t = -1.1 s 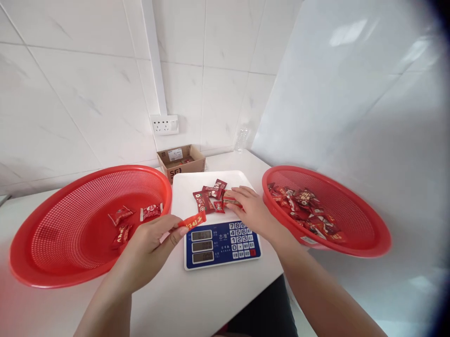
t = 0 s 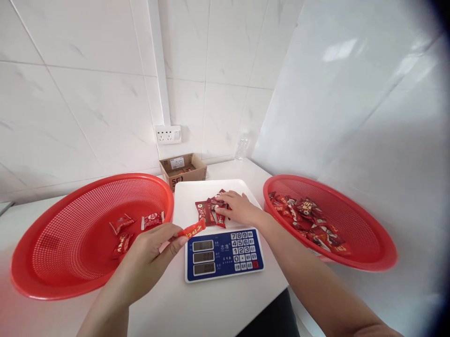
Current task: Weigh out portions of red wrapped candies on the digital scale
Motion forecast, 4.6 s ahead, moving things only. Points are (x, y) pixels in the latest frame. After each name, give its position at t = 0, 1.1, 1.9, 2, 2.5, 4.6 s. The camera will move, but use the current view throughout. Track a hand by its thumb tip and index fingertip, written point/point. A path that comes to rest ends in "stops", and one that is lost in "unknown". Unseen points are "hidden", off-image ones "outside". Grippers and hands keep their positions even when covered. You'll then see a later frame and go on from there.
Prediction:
orange-red wrapped candy: (194, 228) (205, 261) (266, 225) (297, 210) hidden hidden
left hand: (184, 236)/(179, 250) (196, 271)/(183, 288) (200, 262)/(196, 275) (197, 259)/(194, 271) (206, 266)/(209, 267) unknown
right hand: (215, 208)/(213, 200) (239, 254)/(231, 243) (273, 226)/(267, 226) (300, 210)/(299, 203) (243, 218)/(242, 206) (274, 218)/(271, 206)

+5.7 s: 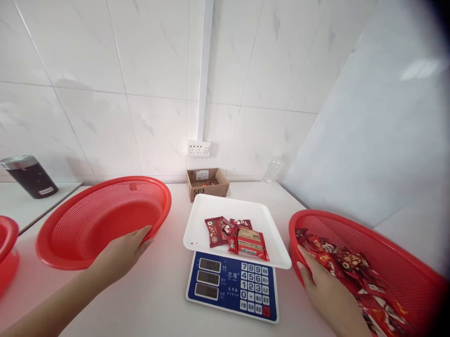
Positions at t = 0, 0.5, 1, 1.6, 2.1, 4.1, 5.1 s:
red plastic basket: (105, 220) (125, 217) stops
large red and gold snack packet: (252, 243) (252, 243) (252, 243) (250, 241) (253, 238) (115, 239) (115, 239)
flat dark red snack packet: (215, 231) (215, 231) (192, 208) (148, 233) stops
dark red and white candy packet: (241, 225) (241, 225) (241, 225) (241, 225) hidden (228, 222) hidden
left hand: (151, 236)/(153, 228) (206, 235)/(206, 218) (194, 214)/(198, 199) (209, 245)/(215, 232) (245, 248)/(235, 213) unknown
right hand: (302, 262)/(297, 247) (302, 262)/(297, 247) (303, 262)/(296, 247) (258, 249)/(249, 236) (267, 248)/(261, 250) (225, 228)/(222, 220) (252, 214)/(251, 196)

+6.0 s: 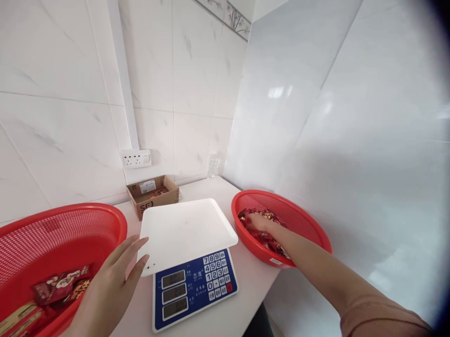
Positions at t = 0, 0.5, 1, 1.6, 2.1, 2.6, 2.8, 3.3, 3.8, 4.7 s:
small dark red candy: hidden hidden (168, 249) (168, 249) (169, 250) (182, 235) stops
orange-red wrapped candy: hidden (221, 202) (199, 234) (190, 247) stops
orange-red wrapped candy: hidden hidden (190, 220) (198, 229) (194, 228) stops
left hand: (144, 254)/(146, 240) (149, 256)/(152, 242) (146, 259)/(152, 243) (147, 259)/(152, 243) (147, 260)/(151, 243) (147, 260)/(151, 243) (146, 259)/(149, 243) (146, 260)/(147, 243) (151, 262)/(153, 244) (161, 248)/(175, 236)
right hand: (243, 218)/(243, 214) (220, 207)/(219, 208) (186, 230)/(184, 227) (191, 239)/(187, 234) (178, 249)/(169, 250) (187, 228)/(190, 233) (200, 224)/(196, 223) (267, 237)/(261, 218) (274, 235)/(273, 229) (158, 263)/(152, 247)

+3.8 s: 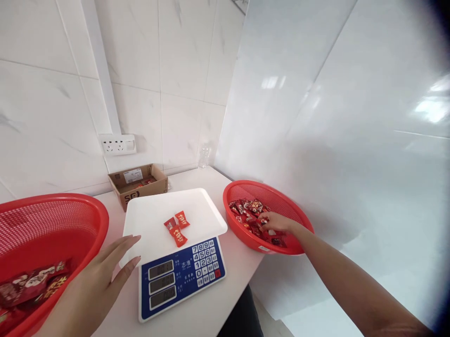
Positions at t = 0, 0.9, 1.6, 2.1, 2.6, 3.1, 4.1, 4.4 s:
red, white and yellow snack packet: hidden (157, 249) (199, 219) (197, 226) stops
maroon and white candy packet: hidden (142, 235) (118, 240) (114, 239) (163, 267) (166, 234) (161, 232) (161, 232)
orange-red wrapped candy: hidden hidden (129, 266) (117, 270) (111, 263) (106, 258) (113, 249) (130, 253)
left hand: (135, 256)/(138, 237) (145, 241)/(161, 228) (122, 235)/(134, 236) (113, 238)/(130, 240) (168, 267)/(175, 273) (123, 248)/(124, 229) (114, 248)/(109, 237) (133, 253)/(129, 248)
right hand: (261, 223)/(261, 217) (141, 257)/(135, 241) (206, 214)/(204, 205) (202, 220)/(198, 211) (175, 261)/(170, 256) (180, 228)/(175, 230) (205, 227)/(200, 224) (200, 231)/(194, 229)

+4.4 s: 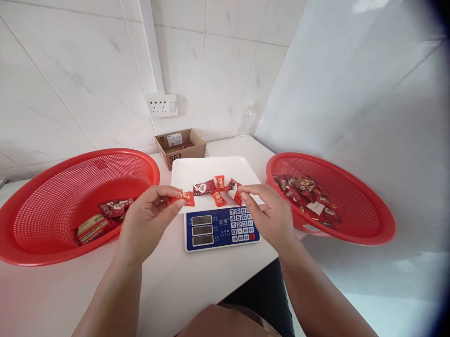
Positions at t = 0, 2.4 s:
orange-red wrapped candy: (183, 198) (209, 200)
left hand: (184, 199)/(180, 195) (162, 192)/(151, 171)
right hand: (245, 194)/(238, 190) (295, 196)/(288, 190)

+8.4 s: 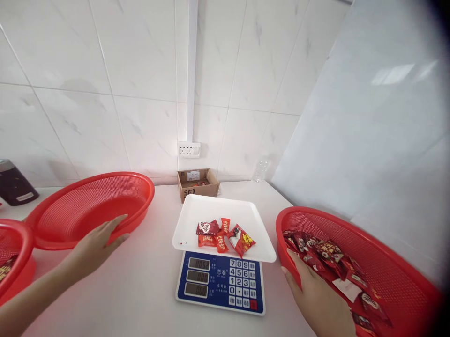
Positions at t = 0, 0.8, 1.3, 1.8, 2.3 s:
red plastic basket: (91, 209) (123, 216) stops
orange-red wrapped candy: (207, 241) (207, 241) (208, 237) (204, 234) (135, 229)
left hand: (126, 231)/(125, 217) (189, 242)/(194, 238) (209, 239)/(212, 235) (204, 235)/(209, 234) (172, 222)/(172, 216)
right hand: (289, 267)/(289, 250) (259, 255)/(254, 243) (240, 245)/(235, 235) stops

